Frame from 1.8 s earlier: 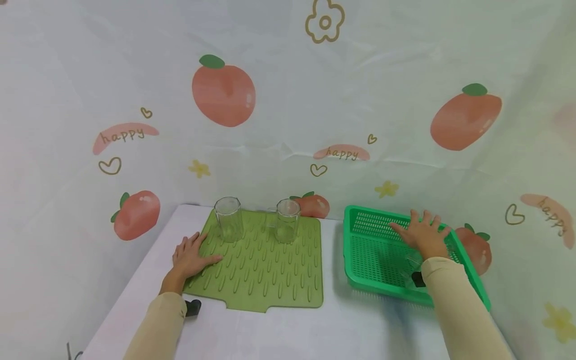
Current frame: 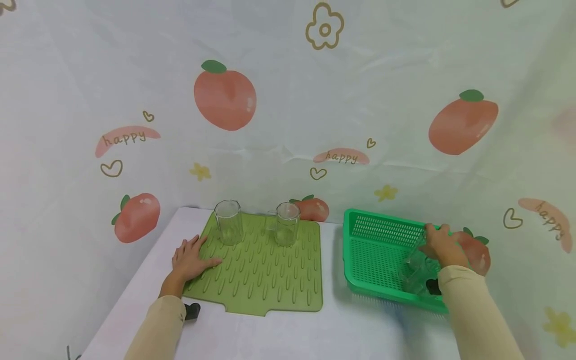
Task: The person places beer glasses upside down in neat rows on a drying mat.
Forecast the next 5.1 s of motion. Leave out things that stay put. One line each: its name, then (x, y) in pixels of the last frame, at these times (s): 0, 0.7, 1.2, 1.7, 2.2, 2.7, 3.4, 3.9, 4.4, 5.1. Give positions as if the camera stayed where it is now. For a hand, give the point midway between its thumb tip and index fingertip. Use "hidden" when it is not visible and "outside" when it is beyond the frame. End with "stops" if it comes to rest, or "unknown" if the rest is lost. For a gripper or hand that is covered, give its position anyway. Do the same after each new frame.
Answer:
clear glass beer mug: hidden (424, 235) (411, 222) (392, 215) (374, 208) (357, 214) (332, 221) (310, 230) (289, 240) (264, 250)

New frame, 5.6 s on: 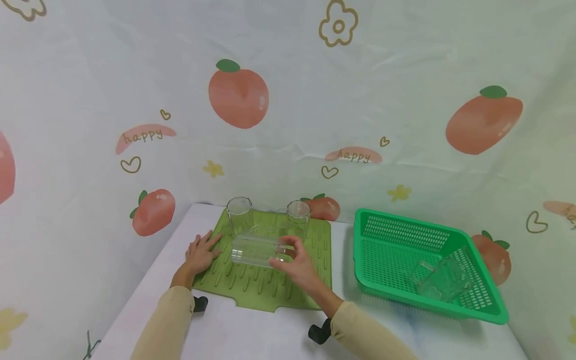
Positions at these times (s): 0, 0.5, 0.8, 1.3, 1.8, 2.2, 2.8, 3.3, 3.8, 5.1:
clear glass beer mug: (259, 251) (245, 252) (242, 253) (236, 254) (235, 253) (235, 253) (234, 250) stops
left hand: (216, 243) (214, 242) (206, 235) (202, 231) (212, 239) (214, 242) (218, 239) (225, 238) (217, 230) (208, 245)
right hand: (273, 251) (259, 252) (255, 253) (249, 254) (248, 254) (246, 255) (239, 259) (234, 260) (231, 261) (227, 254)

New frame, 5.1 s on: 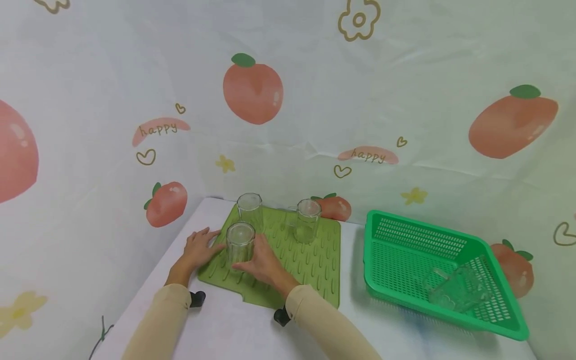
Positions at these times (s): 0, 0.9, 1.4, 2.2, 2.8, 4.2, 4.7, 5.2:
right hand: (235, 250) (234, 256) (238, 252) (255, 253) (284, 243) (412, 240) (440, 254) (447, 267)

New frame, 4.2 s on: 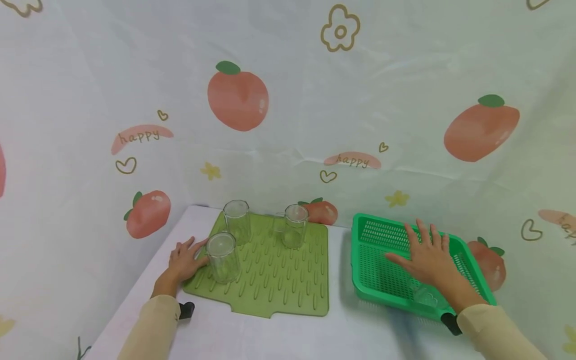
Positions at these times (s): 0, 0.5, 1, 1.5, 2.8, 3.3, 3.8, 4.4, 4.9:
clear glass beer mug: (432, 287) (432, 287) (432, 287) (439, 286) (413, 249) (392, 245) (379, 246) (354, 245) (327, 248)
right hand: (396, 241) (422, 253) (430, 266) (433, 283) (422, 248) (407, 245) (393, 247) (368, 246) (340, 247)

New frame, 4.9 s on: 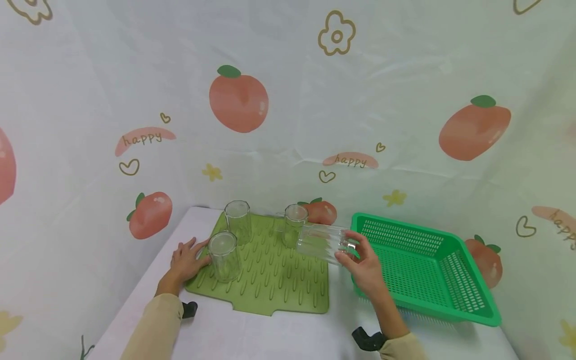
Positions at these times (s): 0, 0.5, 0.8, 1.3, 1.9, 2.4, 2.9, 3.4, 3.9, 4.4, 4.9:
clear glass beer mug: (326, 243) (303, 249) (298, 250) (294, 250) (293, 250) (290, 251) (291, 252) (283, 258) (286, 254) (293, 253) (297, 253)
left hand: (204, 252) (203, 249) (195, 233) (215, 216) (262, 234) (273, 245) (272, 243) (276, 248) (272, 237) (227, 212) (205, 221)
right hand: (339, 244) (315, 248) (310, 248) (305, 249) (306, 248) (305, 249) (301, 254) (278, 265) (282, 260) (286, 258) (290, 255)

